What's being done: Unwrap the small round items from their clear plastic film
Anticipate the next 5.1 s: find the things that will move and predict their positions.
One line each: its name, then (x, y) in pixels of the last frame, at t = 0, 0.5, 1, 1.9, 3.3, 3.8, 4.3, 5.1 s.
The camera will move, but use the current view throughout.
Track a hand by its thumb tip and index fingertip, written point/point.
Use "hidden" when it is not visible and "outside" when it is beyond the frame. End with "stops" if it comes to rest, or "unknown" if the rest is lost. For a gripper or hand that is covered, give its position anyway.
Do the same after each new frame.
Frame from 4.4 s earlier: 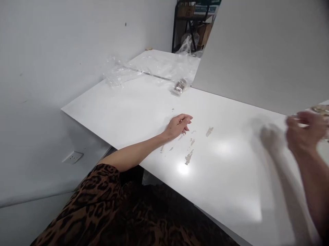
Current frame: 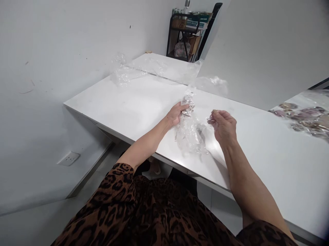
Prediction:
clear plastic film: (191, 128) (206, 117) (209, 127) hidden (129, 104) (127, 103) (130, 105) (161, 130)
small round brown item: hidden (200, 134) (200, 134) (200, 134) (176, 138) hidden hidden hidden
small round beige item: hidden (199, 117) (199, 117) (199, 117) (182, 132) hidden hidden hidden
left hand: (192, 105)/(189, 103) (189, 104)/(184, 97) (233, 93)/(228, 82) unknown
right hand: (212, 110)/(215, 114) (227, 97)/(229, 102) (255, 61)/(258, 67) (193, 130)/(191, 125) (184, 136)/(188, 130) unknown

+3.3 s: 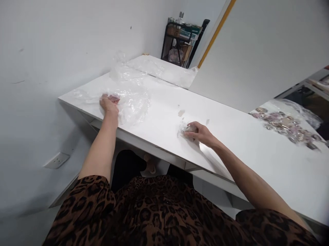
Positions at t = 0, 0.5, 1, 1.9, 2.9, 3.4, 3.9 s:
clear plastic film: (129, 103) (126, 101) (130, 104) (166, 127) (144, 67) hidden hidden
left hand: (104, 94)/(107, 94) (108, 95)/(109, 93) (110, 93)/(113, 94) (167, 134)/(164, 118) (159, 91)/(157, 87) (185, 115)/(186, 115) (176, 104)/(178, 104)

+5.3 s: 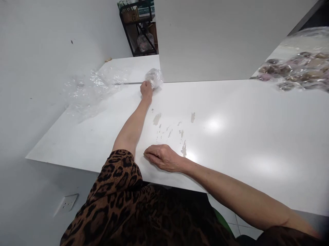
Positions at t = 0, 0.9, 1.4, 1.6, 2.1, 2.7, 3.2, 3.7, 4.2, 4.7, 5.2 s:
clear plastic film: (154, 79) (156, 126) (148, 125) (145, 123) (163, 132) (172, 128) (162, 127) (165, 157) (165, 165) (151, 142) (147, 90)
left hand: (149, 82)/(150, 81) (160, 124)/(158, 113) (149, 114)/(148, 115) (145, 111)/(148, 111) (166, 130)/(163, 110) (164, 123)/(162, 122) (152, 116)/(152, 117) (174, 206)/(176, 185) (177, 143)/(166, 125) (130, 98)/(148, 103) outside
right hand: (146, 155)/(146, 160) (161, 133)/(164, 117) (157, 137)/(162, 135) (156, 138)/(159, 128) (169, 123)/(176, 125) (201, 103)/(192, 106) (172, 122)/(177, 119) (172, 117)/(177, 118) (167, 131)/(169, 122) (175, 116)/(179, 117) (180, 115)/(182, 115)

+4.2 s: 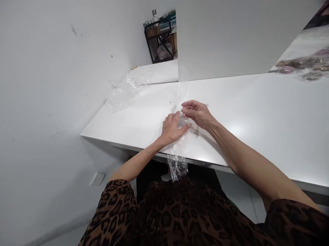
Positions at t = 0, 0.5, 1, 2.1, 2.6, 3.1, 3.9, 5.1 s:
clear plastic film: (179, 137) (169, 122) (169, 81) (164, 59) (175, 54) (172, 122) (139, 58) (138, 76)
small round bronze item: hidden (171, 120) (171, 120) (194, 111) (196, 118) stops
left hand: (190, 124)/(181, 113) (156, 86)/(168, 92) (137, 23)/(156, 21) outside outside (173, 92)/(176, 95) (132, 59)/(134, 61) (136, 94)/(128, 87)
right hand: (182, 111)/(184, 105) (189, 103)/(192, 104) (193, 102)/(195, 102) (194, 102)/(199, 96) (192, 92)/(202, 80) (179, 116)/(179, 115) (185, 105)/(183, 102) (193, 100)/(193, 99)

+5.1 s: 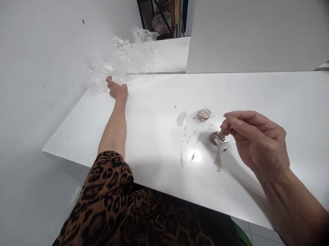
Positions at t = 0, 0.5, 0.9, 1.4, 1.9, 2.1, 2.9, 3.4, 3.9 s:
clear plastic film: (126, 60) (118, 60) (118, 60) hidden hidden hidden hidden hidden hidden
clear plastic film: hidden hidden (177, 73) (177, 73) (177, 73) (177, 73) (179, 75) (203, 103) (230, 114)
small round bronze item: (217, 138) (219, 136) (229, 125) (225, 135) outside hidden hidden hidden hidden
small round tan item: (204, 115) (204, 115) (205, 113) (212, 125) outside hidden hidden hidden hidden
left hand: (125, 87)/(112, 76) (178, 99)/(175, 96) (209, 115)/(204, 111) (221, 119)/(212, 114) (212, 121)/(210, 111) (210, 121)/(209, 111) (209, 127)/(214, 124) (187, 94)/(208, 102) (219, 128)/(214, 106)
right hand: (229, 120)/(227, 118) (207, 137)/(218, 133) (221, 126)/(232, 121) (218, 117)/(219, 121) outside outside (177, 80)/(176, 73) (213, 114)/(210, 104) (250, 107)/(238, 104)

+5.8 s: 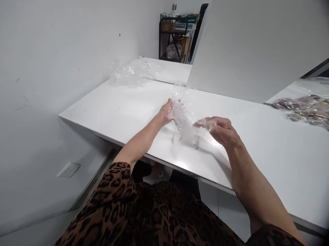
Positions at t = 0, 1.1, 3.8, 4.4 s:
clear plastic film: (185, 118) (193, 148) (149, 55) (139, 62)
small round pale gold item: hidden hidden (197, 127) (202, 121)
right hand: (208, 127)/(203, 127) (215, 147)/(198, 142) (195, 123)/(196, 124) (196, 121)/(204, 124)

